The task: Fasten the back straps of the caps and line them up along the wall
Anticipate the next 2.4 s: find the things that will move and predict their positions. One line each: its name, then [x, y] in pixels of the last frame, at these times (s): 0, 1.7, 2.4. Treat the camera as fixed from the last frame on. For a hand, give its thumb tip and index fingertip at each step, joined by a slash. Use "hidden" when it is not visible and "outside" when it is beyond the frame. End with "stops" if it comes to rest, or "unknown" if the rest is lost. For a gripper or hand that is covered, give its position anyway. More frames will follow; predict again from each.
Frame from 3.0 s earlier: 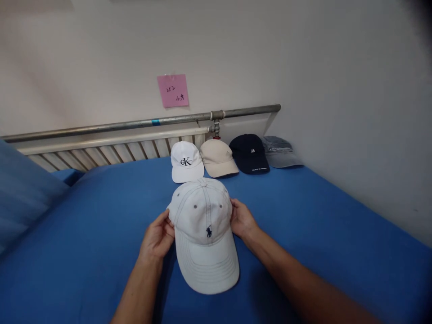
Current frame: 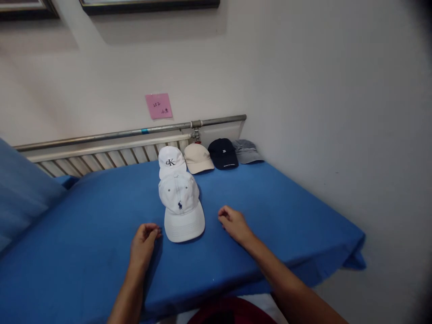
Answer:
left hand: [161, 226]/[156, 226] [160, 247]/[155, 245] [157, 246]/[153, 248]
right hand: [220, 217]/[219, 218] [235, 259]/[230, 262] [227, 247]/[222, 246]

